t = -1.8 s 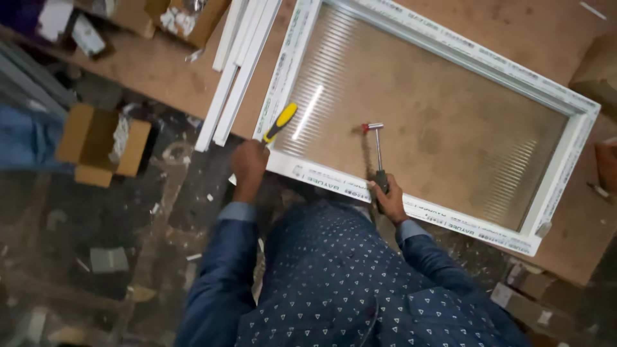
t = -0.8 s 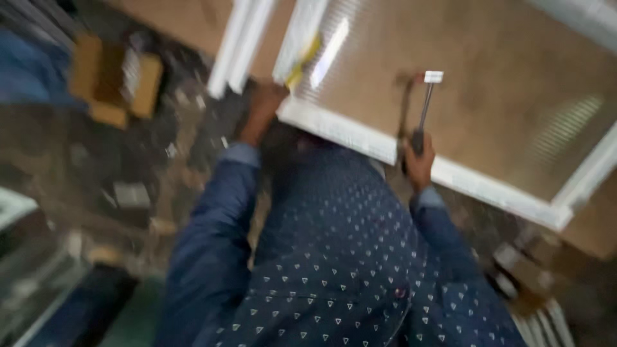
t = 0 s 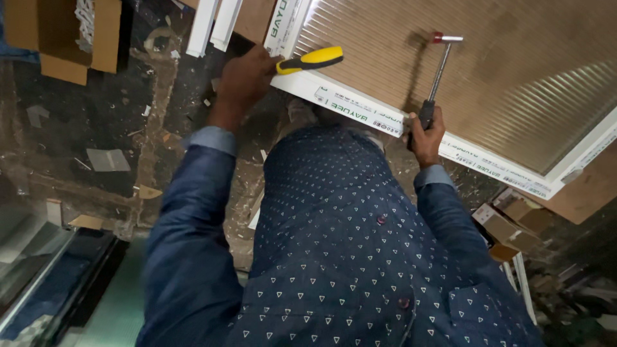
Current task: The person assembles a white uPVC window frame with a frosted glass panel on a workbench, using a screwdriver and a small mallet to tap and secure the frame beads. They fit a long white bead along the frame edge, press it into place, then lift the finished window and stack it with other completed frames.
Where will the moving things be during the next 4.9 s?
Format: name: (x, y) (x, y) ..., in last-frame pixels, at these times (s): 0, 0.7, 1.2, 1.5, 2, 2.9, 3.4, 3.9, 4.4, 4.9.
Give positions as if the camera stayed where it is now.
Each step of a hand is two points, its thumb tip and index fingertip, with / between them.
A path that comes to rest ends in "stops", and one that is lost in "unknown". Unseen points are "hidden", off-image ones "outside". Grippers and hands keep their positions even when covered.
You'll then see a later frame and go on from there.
yellow-handled chisel: (286, 67) (331, 48) outside outside outside outside outside outside outside outside
small red-tipped mallet: (434, 89) (468, 71) (457, 51) (453, 36) (447, 27) (407, 32) (403, 40) (397, 40) (393, 39) (329, 33)
left hand: (276, 71)/(280, 59) (316, 46)/(318, 44) (270, 23)/(268, 6) (279, 4)/outside (392, 9)/outside outside outside outside outside outside
right hand: (412, 114)/(421, 111) (443, 97)/(452, 96) (430, 79)/(439, 77) (429, 65)/(437, 66) (426, 48)/(433, 49) (387, 65)/(395, 66) (382, 72)/(390, 75) (376, 73)/(383, 75) (371, 72)/(379, 73) (330, 70)/(336, 54)

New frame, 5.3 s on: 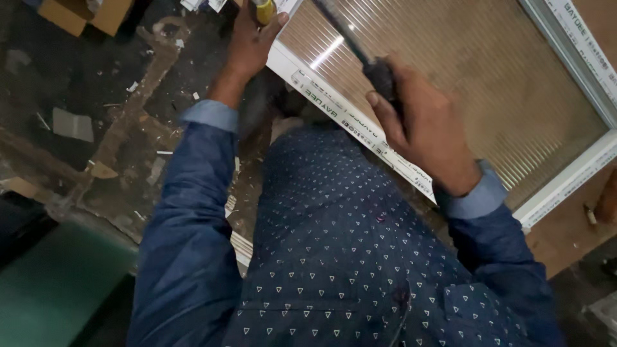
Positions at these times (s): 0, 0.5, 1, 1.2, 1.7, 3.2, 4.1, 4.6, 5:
yellow-handled chisel: (264, 13) outside (233, 0) (238, 7) outside (165, 36) (173, 28) (195, 24) (211, 28)
small red-tipped mallet: (362, 56) (334, 36) (337, 37) (304, 55) (350, 115) (341, 117) (327, 113) (270, 78) (277, 79)
left hand: (285, 17)/outside (273, 1)/outside (258, 5)/outside (260, 10)/outside outside (179, 40)/(158, 26) (191, 39)/(171, 16) (209, 32)/(194, 4) (221, 45)/(214, 23)
right hand: (375, 102)/(390, 65) (340, 75)/(358, 37) (336, 82)/(347, 53) (318, 86)/(329, 63) (345, 139)/(348, 131) (331, 146)/(339, 135) (327, 139)/(330, 127) (287, 113)/(290, 90) (299, 114)/(303, 90)

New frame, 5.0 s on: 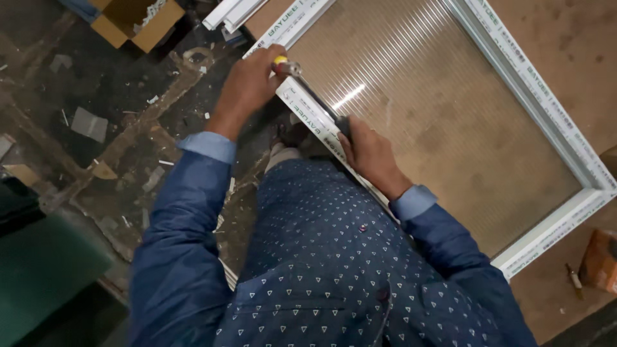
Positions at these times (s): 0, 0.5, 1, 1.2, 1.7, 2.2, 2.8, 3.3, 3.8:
yellow-handled chisel: (279, 63) (238, 66) (249, 54) (251, 48) (260, 57) (269, 60) (280, 61) (277, 96) (249, 94)
small red-tipped mallet: (326, 108) (372, 152) (377, 147) (377, 147) (377, 152) (373, 152) (331, 105) (349, 141) (360, 152)
left hand: (284, 76)/(282, 59) (246, 70)/(233, 54) (259, 61)/(247, 43) (261, 56)/(247, 36) (272, 65)/(262, 46) (280, 71)/(272, 50) (282, 71)/(287, 50) (273, 112)/(281, 102) (258, 98)/(256, 85)
right hand: (341, 140)/(347, 119) (371, 176)/(378, 165) (372, 171)/(379, 161) (373, 171)/(379, 162) (374, 175)/(380, 166) (370, 175)/(376, 164) (345, 135)/(353, 116) (355, 165)/(361, 152) (361, 175)/(369, 165)

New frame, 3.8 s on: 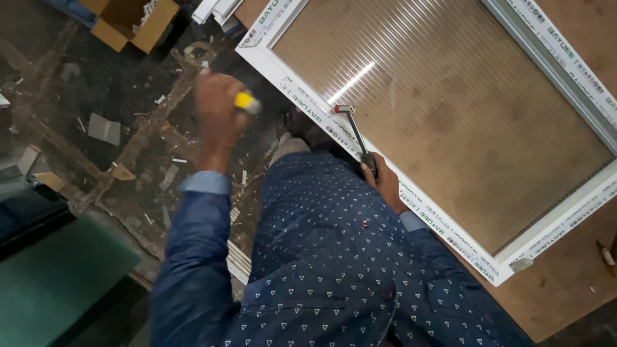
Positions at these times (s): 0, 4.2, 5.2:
yellow-handled chisel: (234, 97) hidden (222, 68)
small red-tipped mallet: (360, 142) (398, 169) (349, 139)
right hand: (363, 166)/(371, 154) (376, 180)/(379, 189) (330, 159)/(335, 165)

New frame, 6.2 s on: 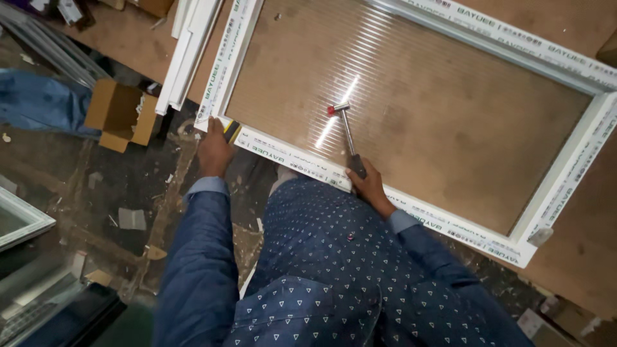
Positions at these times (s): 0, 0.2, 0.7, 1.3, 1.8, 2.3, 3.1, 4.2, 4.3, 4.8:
white window frame with ribbed glass: (400, 106) (401, 102) (401, 106) (392, 103) (392, 103) (392, 103) (392, 103) (433, 105) (433, 105) (432, 111)
yellow-handled chisel: (228, 135) (229, 131) (219, 131) (301, 143) (349, 141) (383, 150) (425, 154) (413, 163) stops
small red-tipped mallet: (350, 143) (352, 140) (361, 136) (370, 174) (431, 179) (463, 164) (455, 143) (468, 155) stops
left hand: (234, 141)/(215, 114) (238, 137)/(218, 110) (234, 135)/(225, 114) (310, 152)/(326, 138) (335, 133)/(350, 122) (344, 153)/(362, 145) (394, 159)/(412, 153) (260, 98)/(234, 86) (262, 96)/(241, 89) (270, 102)/(248, 92)
right hand: (347, 169)/(352, 159) (348, 166)/(353, 160) (351, 162)/(360, 158) (344, 183)/(353, 184) (396, 175)/(406, 164) (422, 167)/(425, 162) (427, 155)/(434, 144) (403, 173)/(391, 179) (406, 173)/(394, 178) (412, 189)/(403, 190)

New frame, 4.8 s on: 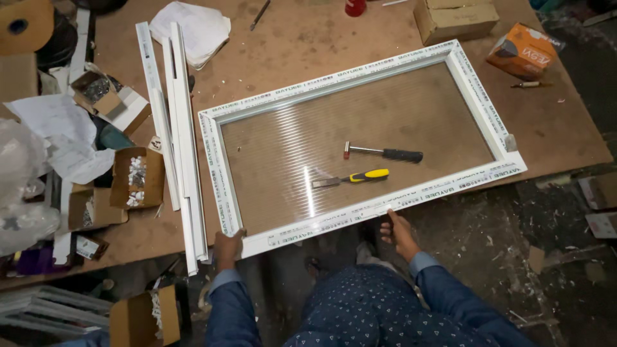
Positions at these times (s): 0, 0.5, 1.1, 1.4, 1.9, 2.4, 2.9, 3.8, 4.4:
white window frame with ribbed glass: (355, 152) (366, 161) (374, 180) (374, 202) (333, 221) (323, 186) (321, 183) (326, 150) (338, 151)
left hand: (247, 226)/(226, 232) (269, 257)/(251, 264) (299, 311)/(283, 316) outside outside (391, 338)/(394, 335) (264, 333)/(235, 340) (408, 283)/(401, 296) (308, 222)/(304, 203)
right hand: (387, 205)/(384, 212) (433, 194)/(411, 197) (462, 195)/(441, 211) (459, 215)/(437, 228) (421, 192)/(400, 199) (395, 332)/(390, 311) (408, 318)/(421, 275) (458, 228)/(463, 221) (423, 264)/(418, 272)

